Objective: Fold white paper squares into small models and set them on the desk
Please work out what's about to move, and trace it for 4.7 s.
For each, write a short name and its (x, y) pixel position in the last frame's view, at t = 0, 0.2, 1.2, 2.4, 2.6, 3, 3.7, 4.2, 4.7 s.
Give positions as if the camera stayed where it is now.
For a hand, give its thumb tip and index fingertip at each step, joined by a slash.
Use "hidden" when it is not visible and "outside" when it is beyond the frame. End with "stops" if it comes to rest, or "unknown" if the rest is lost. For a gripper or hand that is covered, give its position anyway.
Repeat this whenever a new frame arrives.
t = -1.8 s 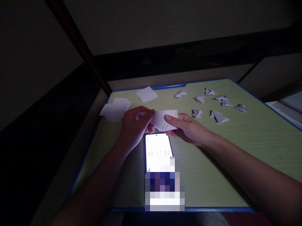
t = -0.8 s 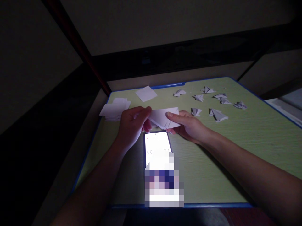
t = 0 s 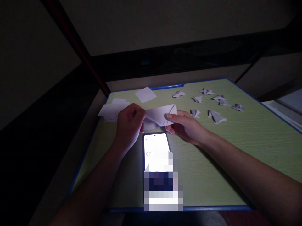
partly folded white paper: (161, 116) (162, 115) (162, 118) (165, 110) (165, 110) (167, 109) (166, 112) (165, 115) (164, 117)
left hand: (144, 113)/(142, 119) (147, 113)/(145, 118) (151, 118)/(147, 121) (158, 121)/(154, 129) stops
right hand: (165, 116)/(168, 124) (164, 118)/(167, 123) (162, 119)/(167, 125) (163, 115)/(166, 118) (163, 115)/(165, 118) (163, 117)/(166, 120) (161, 120)/(165, 123) (161, 124)/(165, 126) (161, 125)/(165, 128)

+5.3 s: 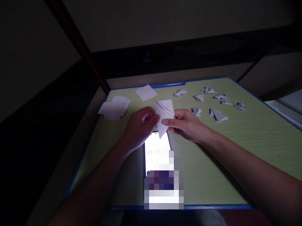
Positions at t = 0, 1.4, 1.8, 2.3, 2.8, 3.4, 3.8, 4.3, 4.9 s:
left hand: (160, 117)/(155, 124) (156, 114)/(154, 121) (156, 114)/(154, 120) (155, 114)/(154, 120) (154, 114)/(153, 121) (153, 115)/(152, 122) (154, 112)/(152, 120) (153, 111)/(151, 120) (154, 111)/(153, 119)
right hand: (162, 123)/(166, 126) (162, 124)/(163, 126) (161, 124)/(164, 127) (161, 125)/(163, 127) (161, 125)/(163, 127) (161, 126)/(163, 127) (160, 126)/(165, 129) (164, 121)/(166, 127) (165, 114)/(167, 124)

